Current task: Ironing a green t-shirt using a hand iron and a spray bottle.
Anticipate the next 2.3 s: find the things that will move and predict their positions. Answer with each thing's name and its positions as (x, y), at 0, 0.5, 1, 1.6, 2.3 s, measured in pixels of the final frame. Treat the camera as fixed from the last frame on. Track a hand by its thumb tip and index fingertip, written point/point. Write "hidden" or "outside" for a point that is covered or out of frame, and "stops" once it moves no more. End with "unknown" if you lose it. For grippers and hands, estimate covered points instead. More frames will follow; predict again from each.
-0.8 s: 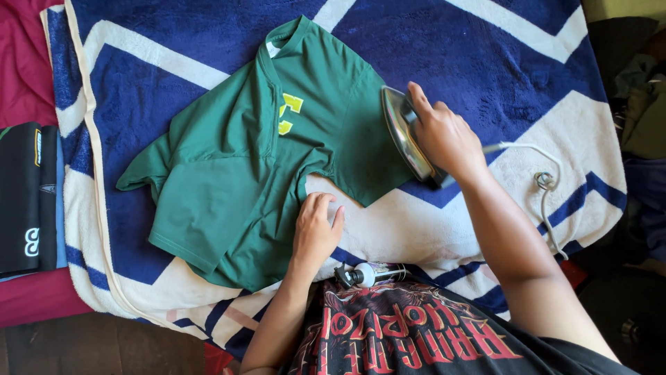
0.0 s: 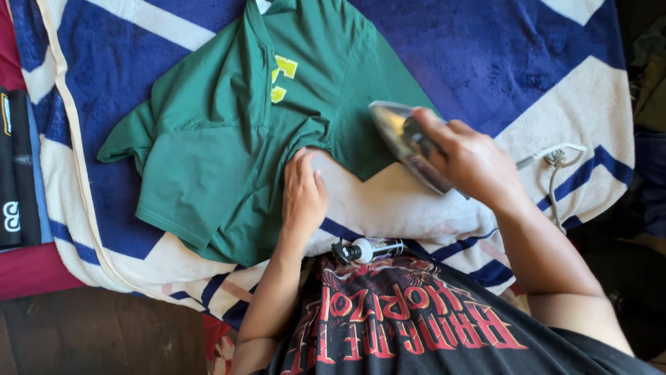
silver hand iron: (414, 147) (398, 180) (384, 181) (385, 179) (400, 130)
left hand: (318, 172)/(313, 153) (312, 157)/(305, 162) (306, 157)/(302, 161) stops
right hand: (423, 148)/(418, 106) (407, 191)/(381, 156) (390, 191)/(363, 161) (390, 191)/(363, 164) (415, 136)/(414, 126)

